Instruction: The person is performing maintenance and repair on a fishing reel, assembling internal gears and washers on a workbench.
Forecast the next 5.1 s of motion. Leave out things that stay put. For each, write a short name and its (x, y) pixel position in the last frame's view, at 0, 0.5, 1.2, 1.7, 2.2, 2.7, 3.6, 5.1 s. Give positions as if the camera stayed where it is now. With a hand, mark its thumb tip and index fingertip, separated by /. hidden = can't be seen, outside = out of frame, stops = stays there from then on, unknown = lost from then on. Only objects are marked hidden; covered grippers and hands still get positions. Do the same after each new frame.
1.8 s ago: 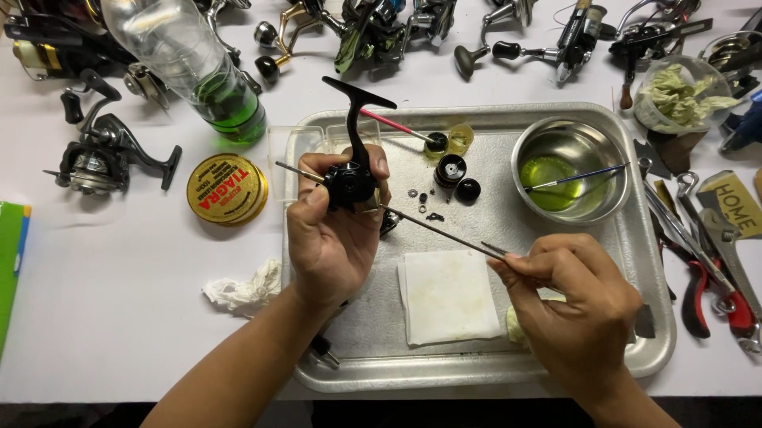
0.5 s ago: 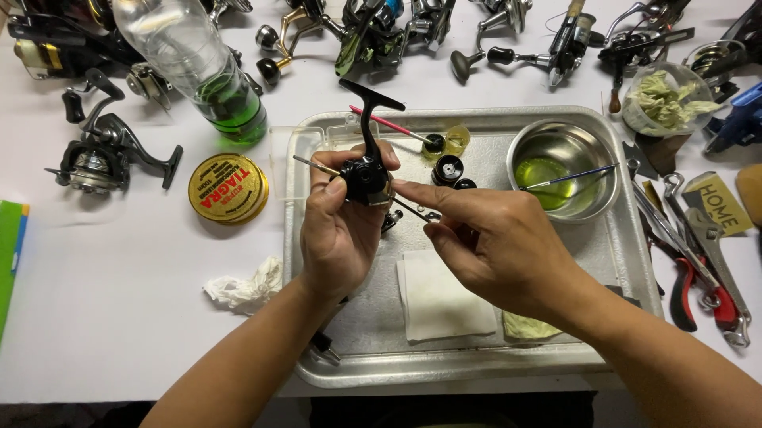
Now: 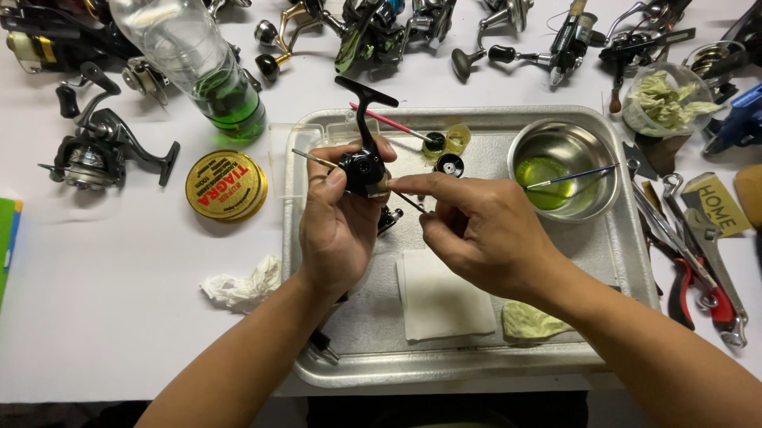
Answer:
black fishing reel body: (362, 169) (347, 158) (334, 157) (327, 157) (319, 159) (315, 161) (355, 156) (338, 157)
long red-handled screwdriver: (423, 210) (418, 177) (474, 248) (491, 263) (510, 278) (530, 295) hidden (565, 295)
left hand: (343, 175)/(352, 159) (327, 165)/(335, 149) (318, 172)/(322, 153) (311, 171)/(313, 151) (308, 174)/(306, 156) (304, 175)/(300, 157) (330, 163)/(342, 150) (293, 156)/(345, 143)
right hand: (437, 219)/(392, 190) (401, 178)/(378, 178) (485, 264)/(473, 244) (450, 226)/(458, 226) (429, 194)/(434, 209) (380, 167)/(378, 163) (361, 178)/(379, 159) (598, 294)/(592, 286)

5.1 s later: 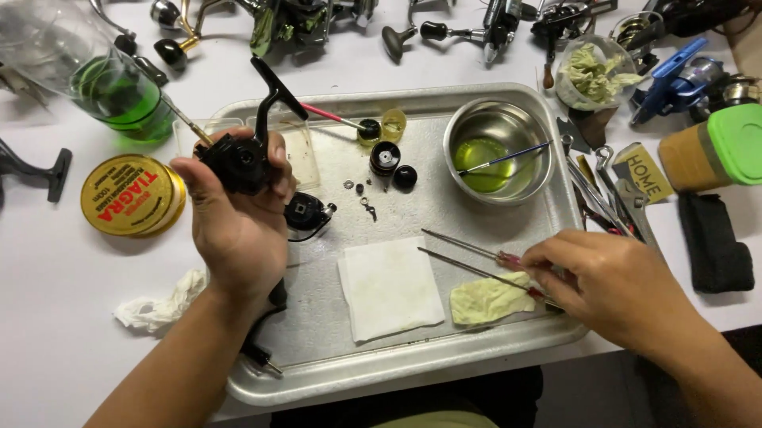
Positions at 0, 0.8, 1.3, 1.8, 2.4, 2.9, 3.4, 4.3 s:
black fishing reel body: (242, 159) (252, 169) (261, 172) (268, 172) (272, 174) (274, 173) (266, 171) (255, 167)
long red-handled screwdriver: (505, 282) (511, 278) (529, 267) (441, 229) (425, 218) (427, 219) (431, 209) (421, 181)
left hand: (179, 163)/(250, 141) (200, 156)/(265, 151) (211, 159)/(274, 156) (228, 157)/(277, 158) (235, 161)/(281, 159) (238, 161)/(280, 158) (241, 175)/(268, 155) (225, 168)/(253, 157)
right hand: (539, 274)/(533, 267) (551, 302)/(535, 283) (585, 278)/(570, 266) (478, 242)/(474, 228) (464, 225)/(461, 212) (455, 229)/(458, 214) (470, 208)/(440, 220) (433, 184)/(462, 181)

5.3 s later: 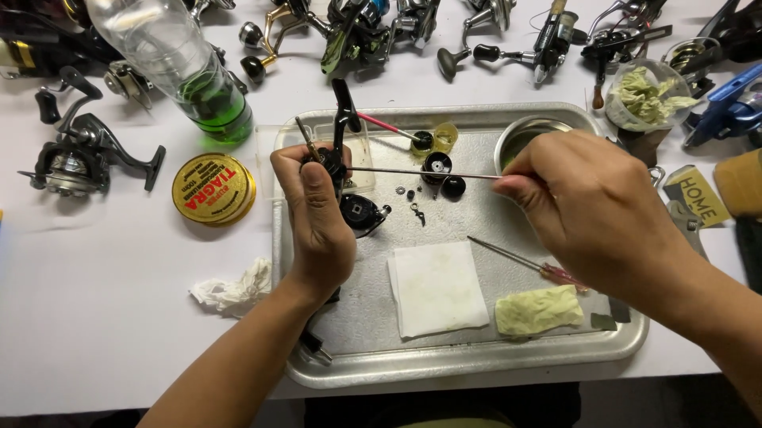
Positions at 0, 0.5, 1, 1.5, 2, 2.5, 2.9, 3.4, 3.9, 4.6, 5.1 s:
black fishing reel body: (332, 165) (332, 164) (329, 161) (329, 163) (324, 162) (323, 162) (324, 162) (332, 153) (314, 149) (375, 164) (434, 197)
long red-handled screwdriver: (482, 176) (479, 176) (481, 172) (480, 172) (469, 169) (452, 155) (429, 151) (360, 159) (375, 149) (477, 263) (495, 289)
left hand: (310, 167)/(326, 163) (309, 161)/(326, 157) (302, 156)/(327, 152) (302, 153)/(327, 155) (292, 150)/(330, 160) (294, 148)/(325, 158) (298, 148)/(317, 160) (314, 151)/(322, 154) (303, 147)/(305, 151) (347, 158)/(375, 154) (414, 226)/(422, 183)
right hand: (499, 181)/(523, 185) (490, 177)/(519, 174) (494, 166)/(528, 169) (495, 165)/(520, 175) (475, 178)/(495, 159) (466, 142)/(484, 159) (447, 136)/(458, 154) (369, 165)/(348, 149) (387, 151)/(359, 141) (488, 280)/(476, 263) (485, 293)/(495, 287)

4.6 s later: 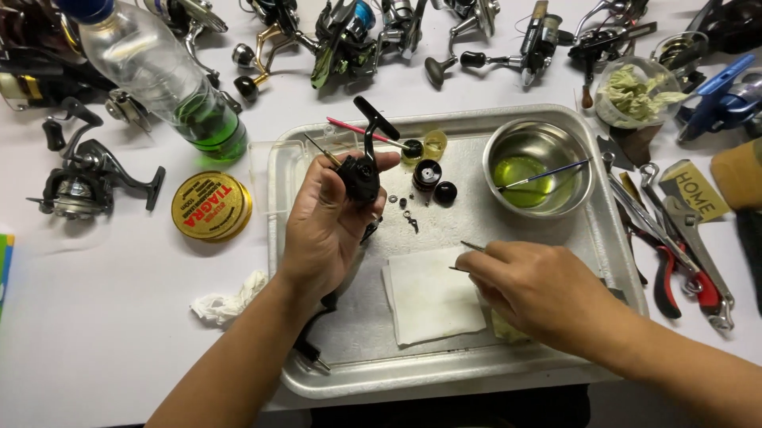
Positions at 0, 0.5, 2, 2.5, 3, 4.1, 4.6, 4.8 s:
black fishing reel body: (360, 177) (416, 207) (409, 207) (419, 226) (421, 240) (428, 239) (433, 239) (436, 233)
long red-handled screwdriver: (462, 270) (486, 294) (505, 322) (542, 318) stops
left hand: (331, 173)/(360, 167) (397, 236)/(406, 194) (402, 238)/(388, 197) (414, 261)/(392, 213) (421, 283)/(404, 232) (434, 278)/(409, 229) (437, 277)/(413, 233) (437, 266)/(425, 223)
right hand: (481, 285)/(469, 269) (480, 298)/(490, 292) (493, 323)/(504, 329) (483, 298)/(489, 287) (426, 258)/(420, 216) (428, 255)/(433, 224) (440, 256)/(441, 225) (444, 251)/(438, 217)

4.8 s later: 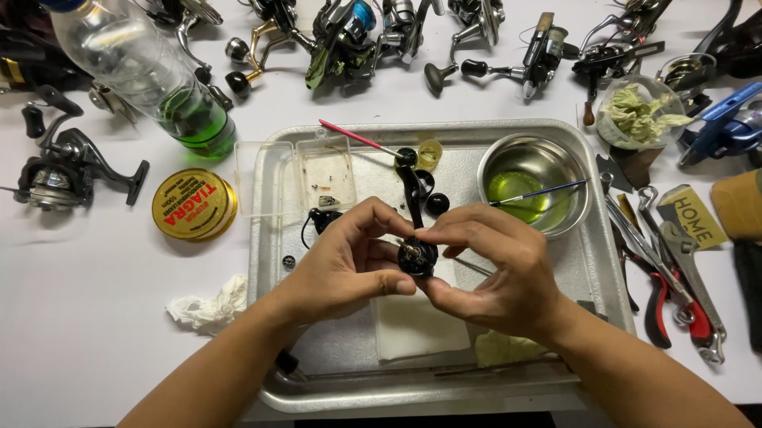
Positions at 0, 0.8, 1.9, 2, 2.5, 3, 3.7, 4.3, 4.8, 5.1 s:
black fishing reel body: (417, 253) (411, 244) (415, 245) (416, 245) (417, 250) (418, 249) (411, 231) (383, 211) (358, 196) (354, 195)
left hand: (416, 288)/(407, 242) (401, 257)/(393, 233) (416, 270)/(403, 241) (416, 271)/(403, 241) (416, 272)/(403, 242) (417, 272)/(402, 242) (395, 254)/(399, 221) (357, 220)/(373, 195) (331, 212)/(347, 183) (327, 209)/(343, 181)
right hand: (424, 273)/(419, 237) (432, 258)/(422, 220) (436, 267)/(421, 223) (437, 267)/(422, 222) (437, 269)/(422, 236) (446, 267)/(421, 234) (469, 249)/(468, 202) (488, 236)/(465, 195) (499, 219)/(474, 196) (499, 227)/(475, 208)

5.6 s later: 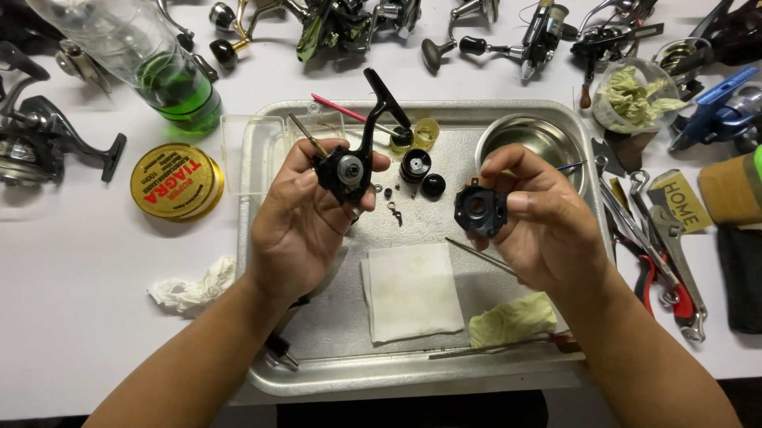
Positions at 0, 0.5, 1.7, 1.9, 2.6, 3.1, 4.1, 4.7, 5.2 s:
black fishing reel body: (346, 171) (347, 171) (373, 193) (386, 200) (415, 228) (417, 233) (404, 212) (410, 219) (417, 233)
black reel side cover: (480, 210) (458, 225) (428, 262) (427, 257) (440, 258) (440, 258) (440, 258) (440, 258) hidden
left hand: (316, 181)/(340, 154) (314, 177)/(338, 153) (342, 195)/(366, 174) (361, 208)/(372, 184) (395, 238)/(413, 210) (401, 242)/(417, 214) (383, 219)/(395, 196) (390, 223)/(401, 205) (401, 241)/(416, 216)
right hand: (511, 204)/(491, 176) (483, 213)/(464, 192) (421, 274)/(418, 251) (421, 247)/(425, 242) (433, 233)/(439, 216) (433, 237)/(438, 225) (516, 175)/(521, 175) (456, 220)/(459, 210) (431, 231)/(437, 224)

